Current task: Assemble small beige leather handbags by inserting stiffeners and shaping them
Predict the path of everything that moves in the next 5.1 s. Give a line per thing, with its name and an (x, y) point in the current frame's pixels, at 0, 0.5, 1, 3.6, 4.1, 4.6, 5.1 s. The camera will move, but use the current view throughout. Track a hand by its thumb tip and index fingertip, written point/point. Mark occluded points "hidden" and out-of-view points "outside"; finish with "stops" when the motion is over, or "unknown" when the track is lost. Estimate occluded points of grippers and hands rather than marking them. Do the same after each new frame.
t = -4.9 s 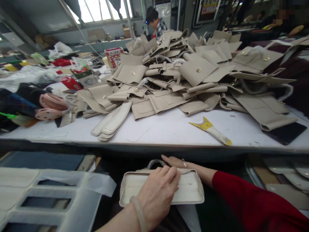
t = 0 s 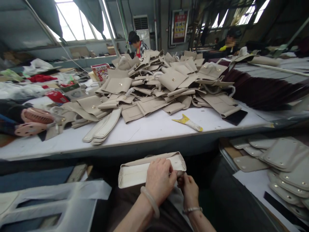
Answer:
beige leather handbag with white base stiffener: (152, 171) (151, 173) (147, 174) (151, 175) (152, 173) (156, 161) (149, 173)
left hand: (174, 170)/(171, 174) (162, 174)/(161, 179) (139, 181)/(139, 178) (123, 135)/(136, 137) (195, 152)/(189, 173) (191, 161)/(183, 172) (176, 168)/(186, 170)
right hand: (186, 173)/(183, 179) (170, 191)/(168, 178) (156, 192)/(154, 179) (178, 167)/(172, 173) (161, 175)/(164, 167) (194, 145)/(193, 152) (192, 126)/(191, 124)

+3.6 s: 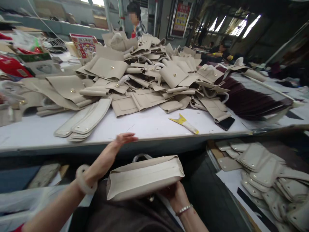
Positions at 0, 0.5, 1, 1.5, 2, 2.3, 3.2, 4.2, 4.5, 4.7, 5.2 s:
beige leather handbag with white base stiffener: (145, 179) (149, 178) (155, 165) (146, 179) (145, 177) (146, 177) (146, 175) (147, 180) stops
yellow notched scraper tool with taped handle: (185, 124) (185, 124) (185, 124) (188, 124) (196, 201) (191, 197) (183, 194) (200, 184) (199, 180) (199, 178) (198, 173)
left hand: (120, 137)/(134, 138) (196, 158)/(188, 179) (193, 168)/(183, 178) (176, 174)/(185, 175) (180, 175)/(186, 176) (181, 174)/(187, 176) (181, 173)/(189, 172) (177, 157)/(174, 163) (178, 157)/(174, 166) (176, 158)/(171, 167) (176, 160)/(173, 164)
right hand: (174, 170)/(167, 175) (158, 179)/(161, 170) (193, 149)/(189, 155) (190, 128)/(188, 126) (192, 185)/(193, 197) (186, 179)/(186, 192) (179, 174)/(177, 189) (195, 172)/(186, 181) unknown

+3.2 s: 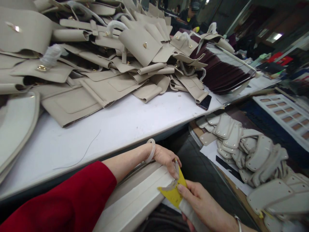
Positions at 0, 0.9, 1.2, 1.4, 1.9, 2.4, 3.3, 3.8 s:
beige leather handbag with white base stiffener: (135, 198) (138, 215) (140, 214) (141, 213) (141, 210) (143, 203) (147, 206) (146, 207)
yellow notched scraper tool with taped handle: (182, 200) (199, 184) (198, 179) (197, 177) (194, 170) (192, 164) (174, 155) (175, 160)
left hand: (179, 184)/(182, 169) (171, 168)/(167, 169) (172, 166)/(167, 172) (169, 167)/(164, 174) (169, 169)/(165, 170) (172, 173)/(159, 154) (170, 168)/(169, 157) (170, 165)/(165, 167)
right hand: (176, 183)/(175, 196) (194, 177)/(184, 186) unknown

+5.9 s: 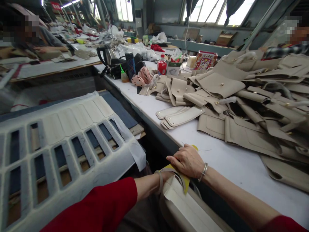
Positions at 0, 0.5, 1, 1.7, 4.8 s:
beige leather handbag with white base stiffener: hidden hidden hidden (198, 218) (210, 227)
yellow notched scraper tool with taped handle: (184, 170) (180, 168) (180, 172) (183, 175) (162, 208)
right hand: (168, 157)/(178, 166) (162, 165)/(175, 167) (163, 166)/(173, 168) (165, 165)/(176, 171) (167, 191)/(152, 191)

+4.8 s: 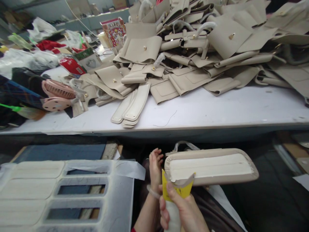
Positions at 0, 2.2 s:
beige leather handbag with white base stiffener: (211, 168) (225, 172)
left hand: (165, 155)/(169, 149) (181, 181)/(170, 156)

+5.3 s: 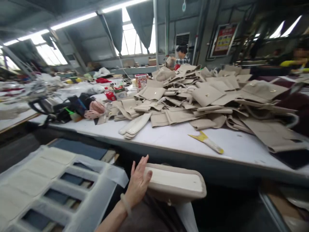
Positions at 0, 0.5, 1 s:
beige leather handbag with white base stiffener: (174, 184) (174, 177) (174, 177)
left hand: (150, 171)/(149, 157) (129, 179)/(137, 175) (143, 169)/(141, 177)

